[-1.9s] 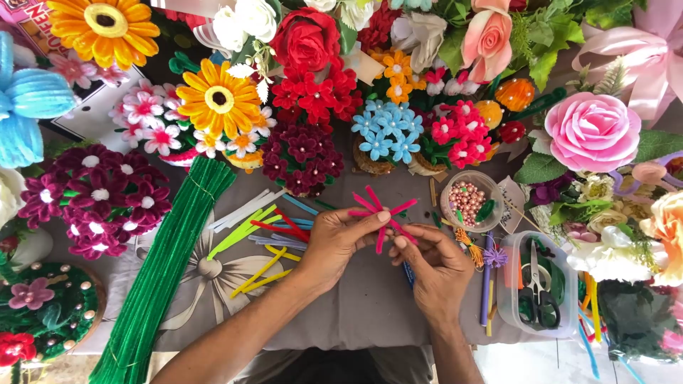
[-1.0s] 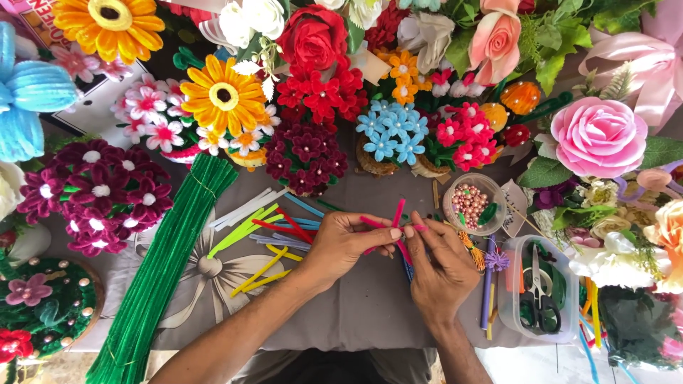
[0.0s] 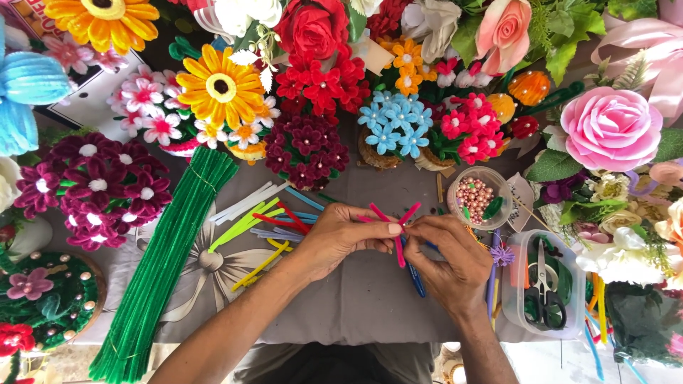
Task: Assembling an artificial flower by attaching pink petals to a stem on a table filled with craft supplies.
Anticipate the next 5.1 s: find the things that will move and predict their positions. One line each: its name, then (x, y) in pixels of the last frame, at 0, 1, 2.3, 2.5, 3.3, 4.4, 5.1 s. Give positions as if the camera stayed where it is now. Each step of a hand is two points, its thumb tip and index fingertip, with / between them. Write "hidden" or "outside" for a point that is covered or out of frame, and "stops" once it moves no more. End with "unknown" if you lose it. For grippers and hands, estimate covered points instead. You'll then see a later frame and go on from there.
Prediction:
left hand: (398, 229)/(401, 226) (393, 232)/(397, 227) (403, 237)/(400, 231) (400, 233)/(400, 234) (392, 231)/(393, 233) (395, 238)/(394, 238) (394, 243)/(395, 233)
right hand: (410, 230)/(410, 229) (406, 231)/(407, 230) (408, 229)/(404, 223) (409, 234)/(404, 219) (405, 244)/(401, 221) (411, 260)/(406, 247) (407, 240)/(408, 250)

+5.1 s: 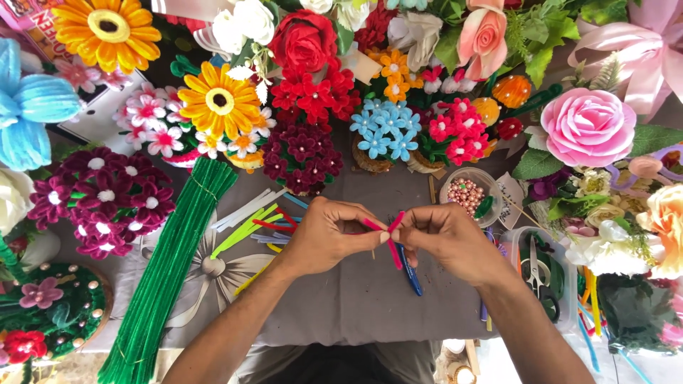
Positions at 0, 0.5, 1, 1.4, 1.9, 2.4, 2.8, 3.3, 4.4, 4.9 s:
pink pipe-cleaner flower: (390, 234) (384, 228) (391, 234) (390, 238) (385, 236) (381, 218) stops
left hand: (387, 242)/(388, 232) (383, 229)/(385, 225) (390, 241)/(390, 230) (388, 245)/(389, 234) (385, 242)/(386, 232) (390, 226)/(386, 222) (389, 232)/(387, 226) (386, 225)/(383, 221) (387, 222)/(386, 219) (381, 224)/(384, 219)
right hand: (400, 239)/(401, 248) (399, 239)/(390, 229) (398, 239)/(397, 241) (393, 241)/(395, 249) (396, 229)/(391, 221) (404, 223)/(403, 213) (406, 224)/(399, 219) (395, 221)/(394, 211) (400, 222)/(390, 213) (391, 225)/(390, 222)

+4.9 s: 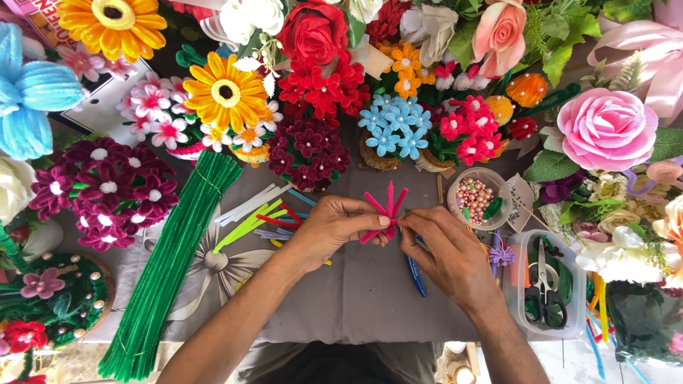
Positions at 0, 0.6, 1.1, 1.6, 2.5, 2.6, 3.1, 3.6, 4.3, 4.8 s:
pink pipe-cleaner flower: (390, 219) (387, 219) (384, 221) (386, 222) (386, 224) (386, 224) (388, 229) (391, 232) (393, 234) (393, 221)
left hand: (388, 223)/(391, 218) (388, 225)/(387, 222) (382, 224)/(384, 225) (385, 228)/(387, 227) (387, 227)/(384, 228) (386, 229)/(383, 230) (395, 236)/(388, 235) (389, 244)/(388, 233) (396, 242)/(392, 238) (393, 224)/(394, 222)
right hand: (398, 225)/(398, 222) (396, 226)/(395, 225) (393, 230)/(390, 228) (416, 245)/(389, 227) (395, 238)/(395, 226) (397, 239)/(397, 227) (396, 238)/(395, 237) (398, 236)/(404, 252) (402, 234)/(400, 227) (402, 228)/(405, 215)

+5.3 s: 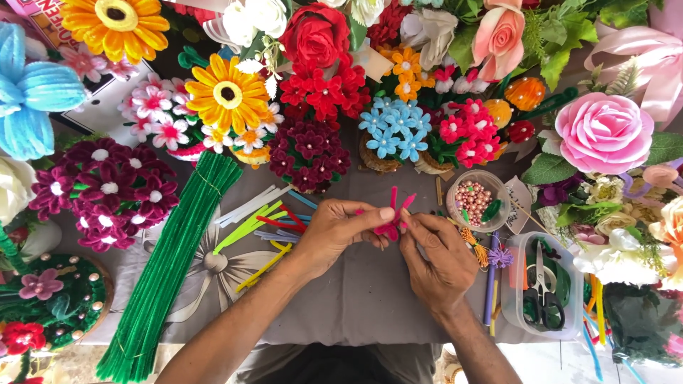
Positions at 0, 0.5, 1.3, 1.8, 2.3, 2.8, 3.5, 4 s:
left hand: (392, 217)/(394, 217) (393, 227)/(393, 221) (388, 233)/(391, 224) (389, 233)/(389, 224) (390, 239)/(392, 231) (388, 239)/(389, 233) (386, 230)/(392, 230) (385, 234)/(391, 229)
right hand: (405, 223)/(402, 216) (403, 231)/(401, 225) (399, 230)/(398, 233) (395, 231)/(394, 234) (399, 230)/(398, 228) (397, 228)/(395, 224) (410, 242)/(391, 234) (418, 243)/(394, 237)

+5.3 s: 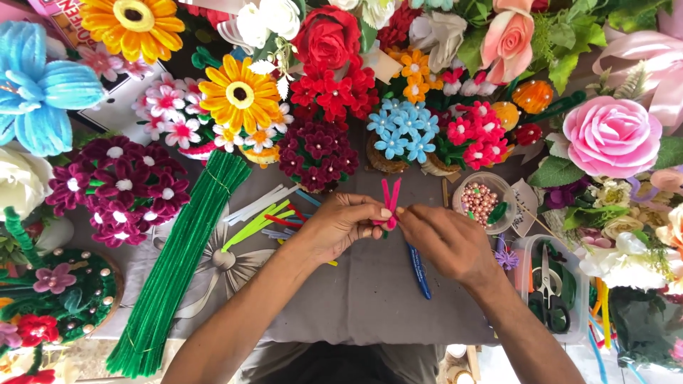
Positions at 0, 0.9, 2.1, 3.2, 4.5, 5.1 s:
left hand: (388, 215)/(391, 211) (389, 228)/(391, 216) (401, 229)/(397, 223) (391, 228)/(390, 219) (396, 227)/(392, 223) (392, 231)/(391, 223)
right hand: (403, 225)/(396, 215) (400, 224)/(399, 238) (410, 215)/(409, 210) (448, 199)/(413, 196) (407, 223)/(397, 208) (405, 233)/(400, 227)

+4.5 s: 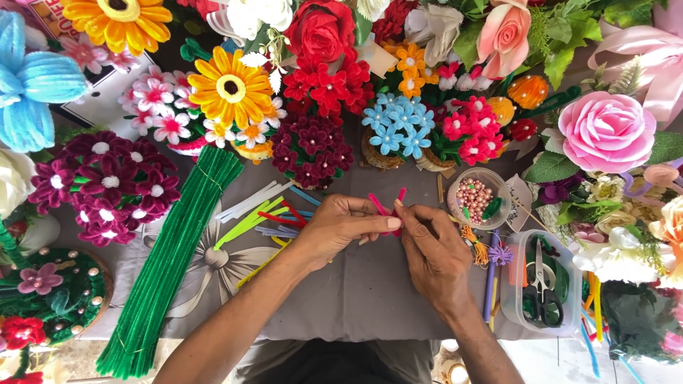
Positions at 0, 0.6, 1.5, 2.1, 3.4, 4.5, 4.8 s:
pink pipe-cleaner flower: (394, 219) (391, 223) (387, 225) (388, 230) (396, 230) (390, 233) (396, 235)
left hand: (393, 225)/(389, 221) (389, 229)/(388, 221) (384, 226)/(383, 224) (388, 231)/(386, 230) (389, 238)/(389, 231) (383, 239)/(380, 235) (390, 244)/(390, 235)
right hand: (405, 221)/(394, 206) (402, 231)/(397, 225) (398, 235)/(397, 226) (416, 249)/(394, 234) (400, 241)/(404, 241) (397, 241)/(393, 238) (404, 242)/(405, 252)

